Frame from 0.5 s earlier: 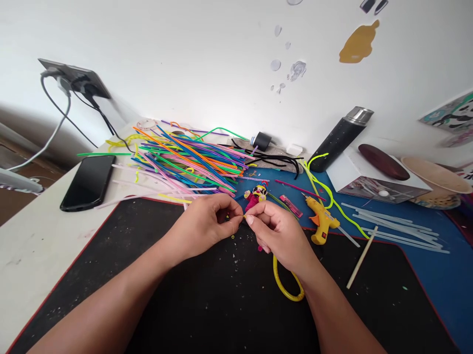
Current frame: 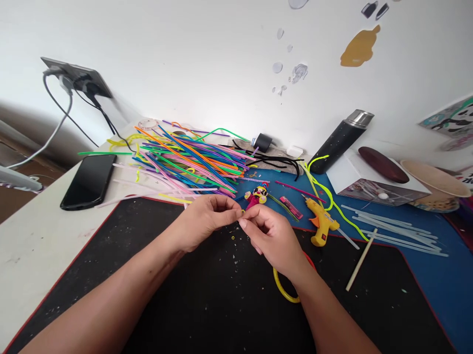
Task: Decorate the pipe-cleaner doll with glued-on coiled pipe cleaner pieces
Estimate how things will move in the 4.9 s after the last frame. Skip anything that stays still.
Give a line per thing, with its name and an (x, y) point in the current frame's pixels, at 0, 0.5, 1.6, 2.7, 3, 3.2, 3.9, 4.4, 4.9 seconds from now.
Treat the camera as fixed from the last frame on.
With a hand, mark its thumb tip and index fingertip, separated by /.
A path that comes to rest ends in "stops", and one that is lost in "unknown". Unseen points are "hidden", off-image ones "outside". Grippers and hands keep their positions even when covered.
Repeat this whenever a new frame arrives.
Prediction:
left hand: (251, 217)/(240, 218) (247, 224)/(238, 227) (238, 221)/(237, 224) (250, 220)/(247, 218) (251, 221)/(247, 220) (253, 221)/(246, 220) (254, 217)/(246, 217) stops
right hand: (241, 220)/(245, 225) (246, 217)/(245, 219) (240, 218)/(243, 225) (246, 217)/(249, 225) (246, 216)/(249, 224) (246, 216)/(248, 224) (247, 213)/(247, 223) stops

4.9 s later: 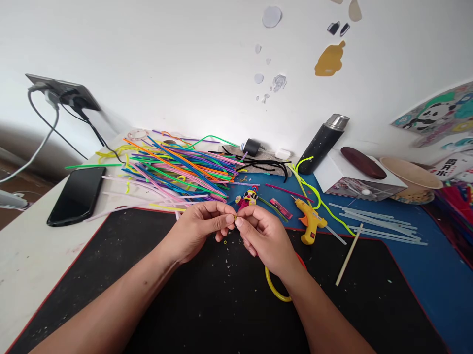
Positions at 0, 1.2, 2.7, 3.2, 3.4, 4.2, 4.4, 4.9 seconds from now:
small yellow pipe cleaner piece: (235, 217) (236, 220) (231, 223) (230, 227) (230, 227) (235, 219) stops
left hand: (239, 217)/(235, 217) (239, 220)/(232, 223) (236, 224)/(228, 228) (233, 231)/(226, 232) (234, 228)/(227, 231) (241, 223)/(232, 224) (241, 220)/(231, 223) (236, 220)/(232, 224)

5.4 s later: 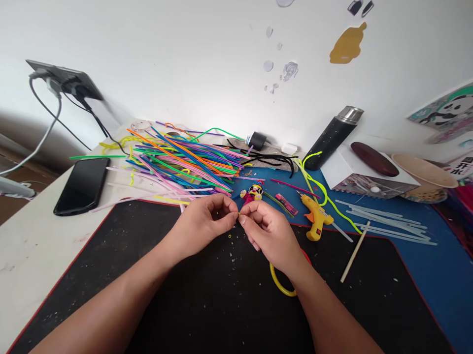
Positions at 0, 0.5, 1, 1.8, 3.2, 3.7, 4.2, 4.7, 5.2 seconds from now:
left hand: (240, 216)/(235, 219) (240, 217)/(237, 219) (240, 218)/(238, 221) (237, 223)/(236, 223) (244, 221)/(236, 219) (241, 225)/(233, 226) (243, 216)/(233, 224) (239, 222)/(234, 222) (242, 219)/(236, 224)

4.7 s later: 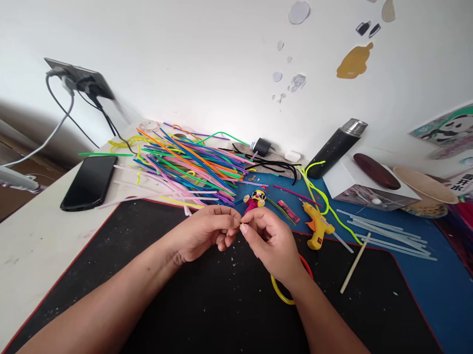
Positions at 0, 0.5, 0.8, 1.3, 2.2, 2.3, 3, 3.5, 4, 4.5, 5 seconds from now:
left hand: (244, 227)/(239, 227) (248, 225)/(241, 229) (252, 219)/(243, 227) (253, 215)/(242, 222) (255, 217)/(242, 220) (255, 218)/(242, 220) (232, 228)/(236, 231) (250, 223)/(245, 227) (252, 215)/(242, 223) (256, 219)/(242, 227) (258, 229)/(245, 227)
right hand: (242, 224)/(243, 226) (246, 225)/(248, 228) (247, 221)/(249, 224) (248, 218)/(249, 221) (249, 215)/(249, 221) (249, 215)/(249, 221) (242, 226)/(243, 229) (247, 218)/(249, 223) stops

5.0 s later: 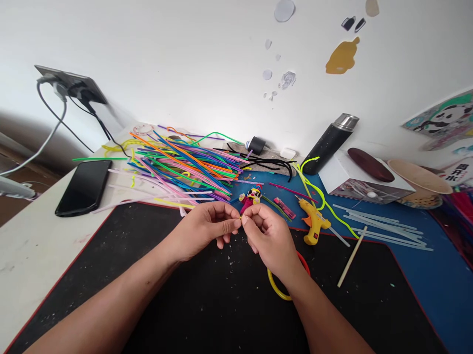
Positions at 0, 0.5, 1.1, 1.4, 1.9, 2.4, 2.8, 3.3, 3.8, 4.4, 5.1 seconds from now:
left hand: (250, 226)/(240, 224) (243, 229)/(236, 226) (241, 222)/(230, 228) (241, 223)/(229, 229) (243, 225)/(234, 231) (242, 219)/(233, 225) (241, 219)/(233, 225) (241, 217)/(231, 227) (242, 220)/(233, 228) stops

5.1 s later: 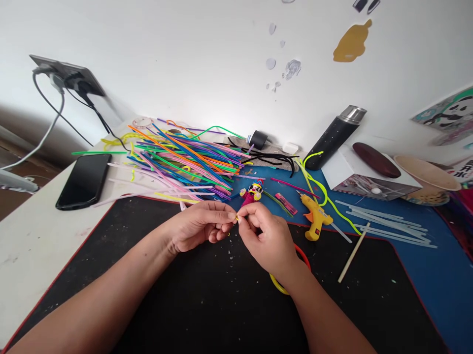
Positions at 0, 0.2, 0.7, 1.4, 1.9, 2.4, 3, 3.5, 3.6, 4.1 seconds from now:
right hand: (243, 218)/(239, 219) (243, 217)/(240, 219) (243, 215)/(239, 217) (241, 216)/(239, 218) (241, 219)/(238, 222) (240, 215)/(240, 220) (240, 213)/(239, 214) (239, 212)/(241, 218) (240, 211)/(241, 216) (241, 208)/(243, 213)

